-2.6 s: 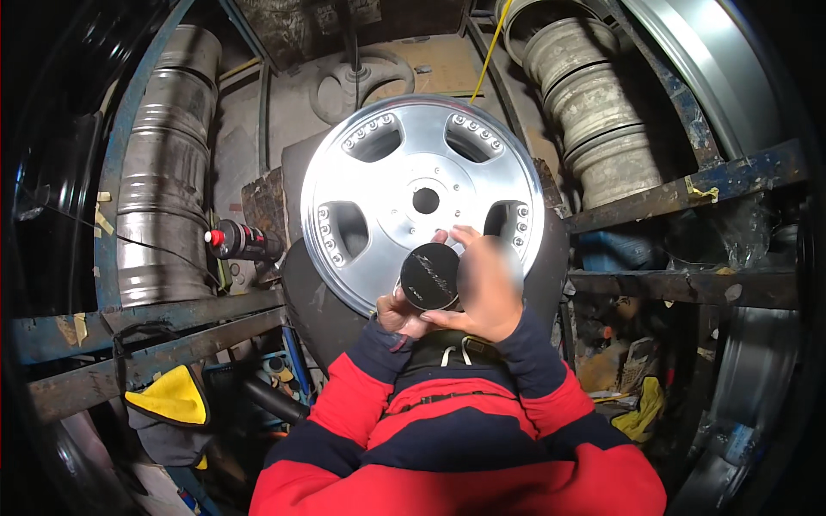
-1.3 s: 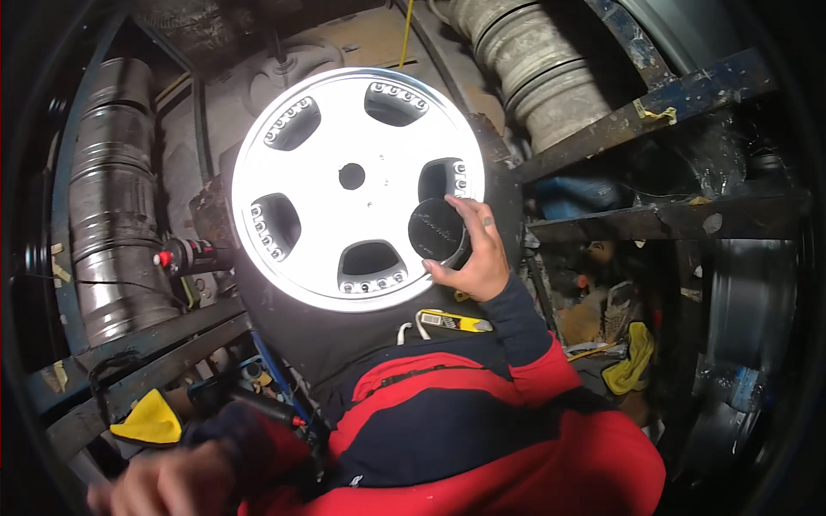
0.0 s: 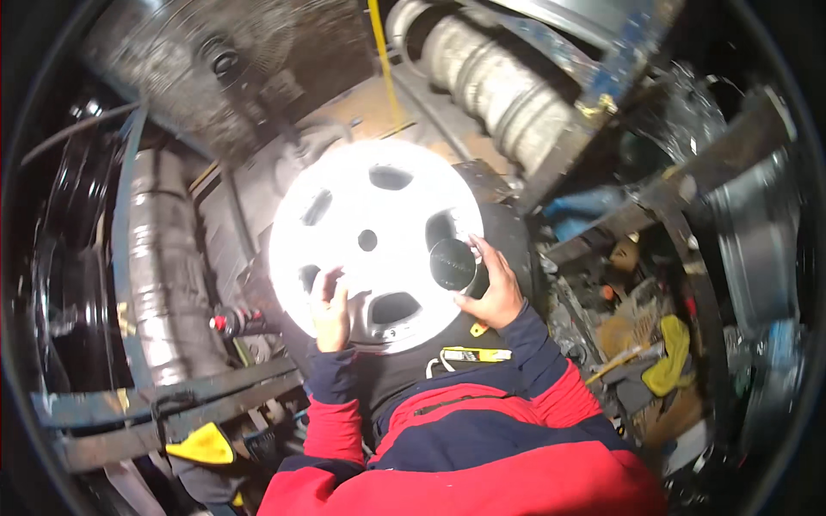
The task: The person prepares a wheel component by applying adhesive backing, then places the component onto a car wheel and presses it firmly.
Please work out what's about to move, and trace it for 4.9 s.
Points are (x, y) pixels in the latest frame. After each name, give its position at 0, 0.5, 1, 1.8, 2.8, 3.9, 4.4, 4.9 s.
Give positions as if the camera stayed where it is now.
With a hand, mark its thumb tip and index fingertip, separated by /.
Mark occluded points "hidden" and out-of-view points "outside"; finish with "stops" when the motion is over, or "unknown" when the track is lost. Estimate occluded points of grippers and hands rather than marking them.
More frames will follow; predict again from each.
black round center cap: (453, 264) (372, 242) stops
left hand: (344, 282)/(341, 267) (354, 277)/(338, 257) (369, 266)/(345, 233) (372, 274)/(346, 233) (379, 261)/(356, 222) (379, 258)/(362, 223) stops
right hand: (457, 296)/(475, 235) (392, 259)/(369, 214) (388, 257)/(369, 213) (390, 255)/(367, 212) (390, 255)/(370, 210) (401, 246)/(388, 204) (401, 241)/(376, 223) (397, 244)/(384, 219)

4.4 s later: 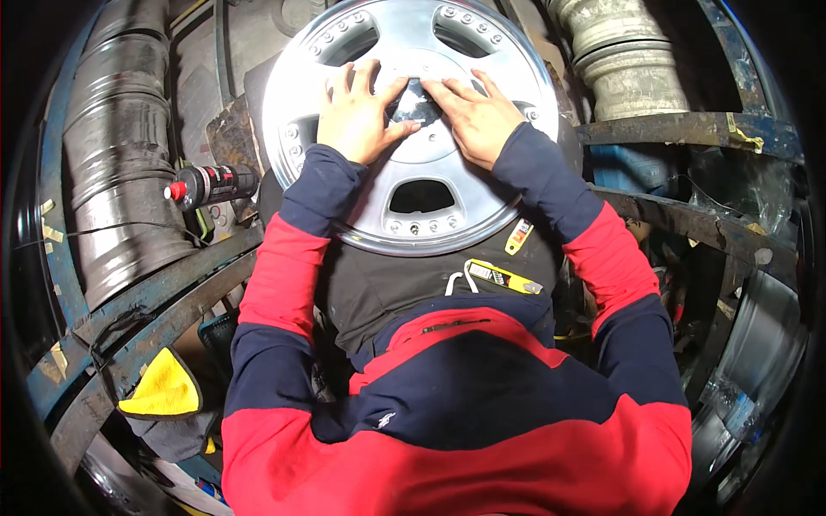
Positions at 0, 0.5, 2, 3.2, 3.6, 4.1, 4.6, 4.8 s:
long yellow blade case: (505, 277) (505, 277) (505, 277) (505, 277) (505, 277) (505, 277) (516, 274) (543, 275)
short yellow blade case cap: (519, 236) (519, 236) (519, 236) (519, 236) (519, 236) (519, 236) (555, 258) (603, 270)
left hand: (412, 127)/(406, 78) (413, 128)/(407, 81) (410, 131)/(390, 97) (393, 150)/(369, 110) (427, 149)/(416, 96) (476, 227)/(476, 200) (503, 283)/(507, 263) (536, 295)/(537, 270)
right hand: (453, 115)/(431, 82) (444, 117)/(435, 80) (420, 88)/(447, 76) (433, 156)/(427, 123) (505, 297)/(518, 260) (497, 286)/(503, 236) (549, 267)/(562, 252) (598, 277)/(606, 259)

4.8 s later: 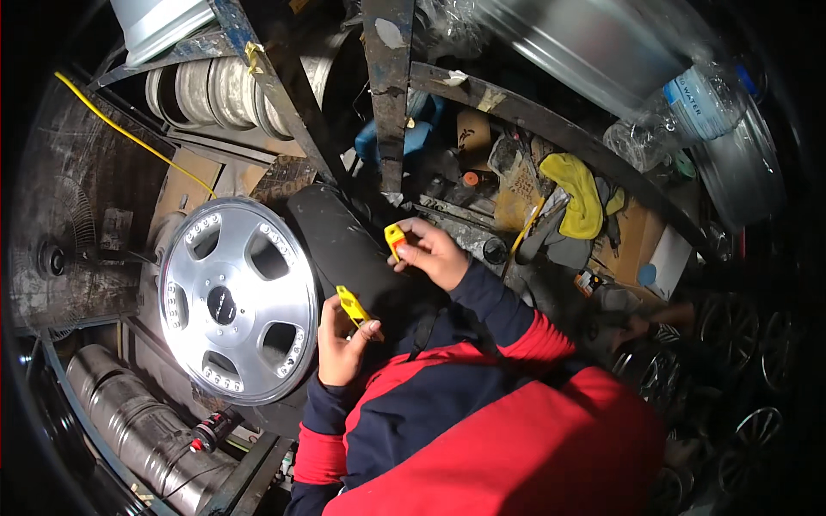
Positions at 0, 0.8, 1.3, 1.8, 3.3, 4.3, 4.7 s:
long yellow blade case: (354, 310) (330, 318) stops
short yellow blade case cap: (396, 241) (547, 100) (552, 75) (557, 76) (552, 86) (523, 82) (515, 78)
left hand: (374, 321)/(357, 307) (349, 322)/(339, 318) (345, 323)/(336, 317) stops
right hand: (399, 251)/(391, 232) (534, 103)/(543, 83) (543, 83)/(549, 70) (551, 87)/(551, 79) (545, 94)/(556, 88) (515, 99)/(516, 83) (511, 97)/(506, 85)

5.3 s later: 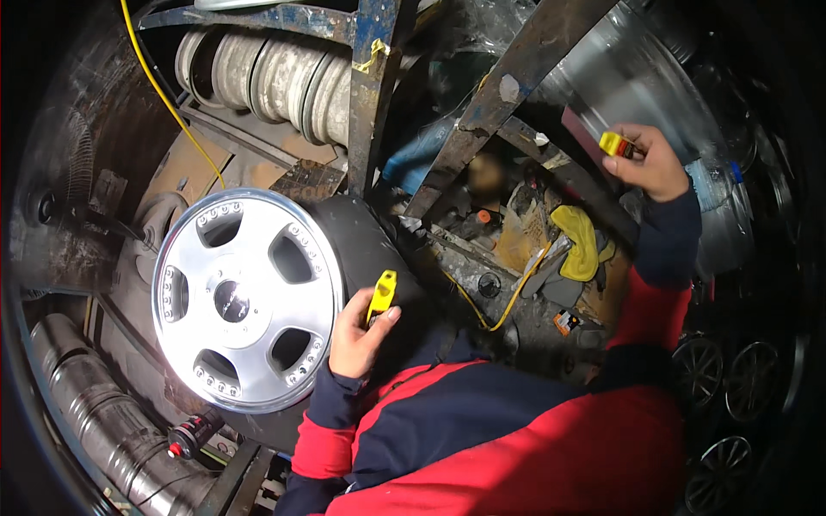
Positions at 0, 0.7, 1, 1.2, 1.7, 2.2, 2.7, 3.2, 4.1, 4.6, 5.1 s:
black round center cap: (231, 301) (231, 301) (231, 301) (231, 301) (231, 301) (231, 301) (231, 301) (231, 301) (259, 310) (139, 347) (81, 311)
silver five-spoke wheel: (240, 301) (240, 301) (240, 301) (240, 301) (240, 301) (240, 301) (240, 301) (240, 301) (255, 308) (135, 317) (107, 283)
long yellow blade case: (382, 297) (410, 308) (406, 313) (402, 309) (398, 299) (393, 299) (493, 247) hidden hidden hidden hidden
short yellow blade case cap: (617, 144) (444, 249) (419, 258) (410, 251) (407, 248) (407, 259) (518, 221) hidden hidden hidden hidden
steel utility knife blade: (583, 135) (441, 284) (428, 293) (415, 290) (402, 280) hidden hidden hidden hidden hidden hidden
left hand: (391, 314)/(383, 301) (421, 324)/(414, 304) (423, 324)/(418, 307) (422, 318)/(418, 303) (414, 313)/(407, 298) (408, 307)/(398, 297) (505, 295)/(471, 232) (326, 346)/(323, 335) (180, 350)/(191, 351) (68, 387)/(77, 381) (30, 220)/(62, 239)
right hand: (597, 161)/(589, 144) (462, 268)/(459, 252) (426, 281)/(431, 259) (413, 278)/(421, 256) (420, 243)/(386, 263) (405, 270)/(378, 278) (527, 225)/(502, 230) (564, 126)/(560, 126) (315, 216)/(323, 219) (309, 141)/(307, 126) (571, 318)/(511, 235)

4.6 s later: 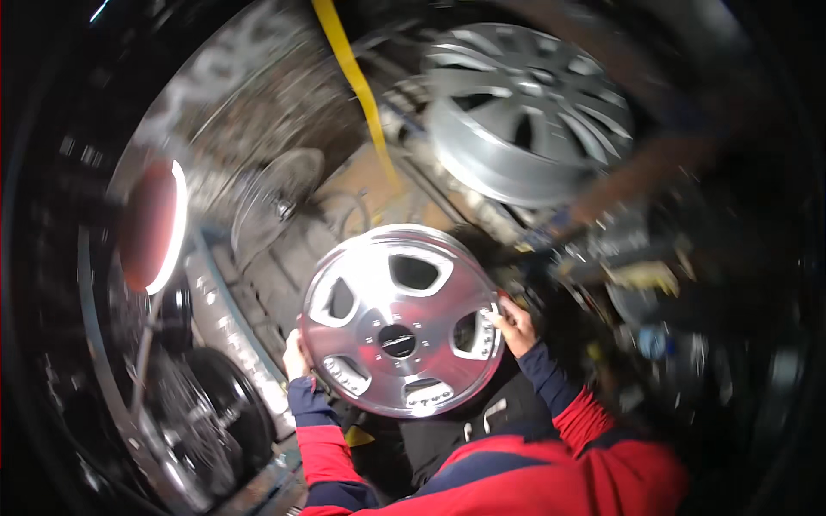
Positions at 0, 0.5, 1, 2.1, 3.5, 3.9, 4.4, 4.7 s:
black round center cap: (396, 341) (395, 333) (487, 345) (662, 496) (731, 383) (767, 341) (779, 273) (783, 235)
silver five-spoke wheel: (399, 330) (415, 330) (505, 346) (664, 495) (734, 385) (769, 342) (781, 273) (785, 234)
left hand: (295, 335)/(296, 331) (301, 252)/(321, 263) (434, 236)/(430, 245) (712, 444)/(709, 433) (743, 314)/(740, 306) (781, 286)/(772, 280) (778, 224)/(775, 221) (783, 190)/(776, 188)
right hand: (492, 319)/(491, 301) (509, 376)/(521, 360) (551, 408)/(553, 401) outside (735, 430)/(728, 432) (766, 388)/(760, 386) (785, 309)/(782, 308) (790, 269)/(787, 269)

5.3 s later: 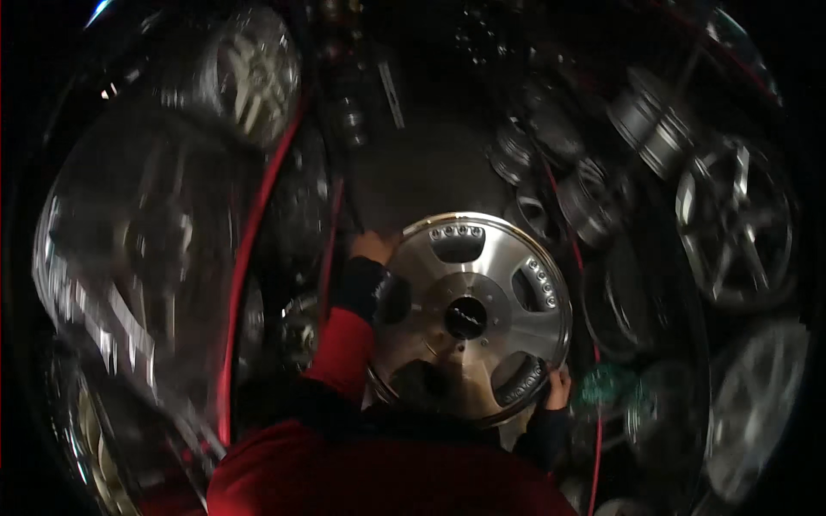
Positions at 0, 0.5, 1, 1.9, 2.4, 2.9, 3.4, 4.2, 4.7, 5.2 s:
black round center cap: (466, 317) (438, 157) (387, 106) (244, 130) (195, 149) (161, 168) (137, 184) (143, 207) (160, 220) (164, 221)
silver five-spoke wheel: (466, 317) (439, 160) (389, 110) (245, 132) (197, 150) (163, 169) (139, 185) (143, 207) (159, 220) (164, 221)
left hand: (405, 235)/(381, 239) (374, 129)/(363, 143) (335, 103)/(329, 112) (211, 158)/(212, 170) (172, 173)/(175, 183) (142, 188)/(144, 197) (122, 203)/(123, 210) (129, 228)/(132, 230) (148, 237)/(151, 239) (151, 237)/(153, 240)
right hand: (556, 367)/(555, 360) (512, 166)/(518, 167) (437, 96)/(441, 98) (260, 102)/(265, 105) (207, 124)/(213, 126) (175, 145)/(180, 147) (149, 163)/(154, 163) (150, 189)/(155, 191) (170, 202)/(173, 203) (175, 203)/(179, 202)

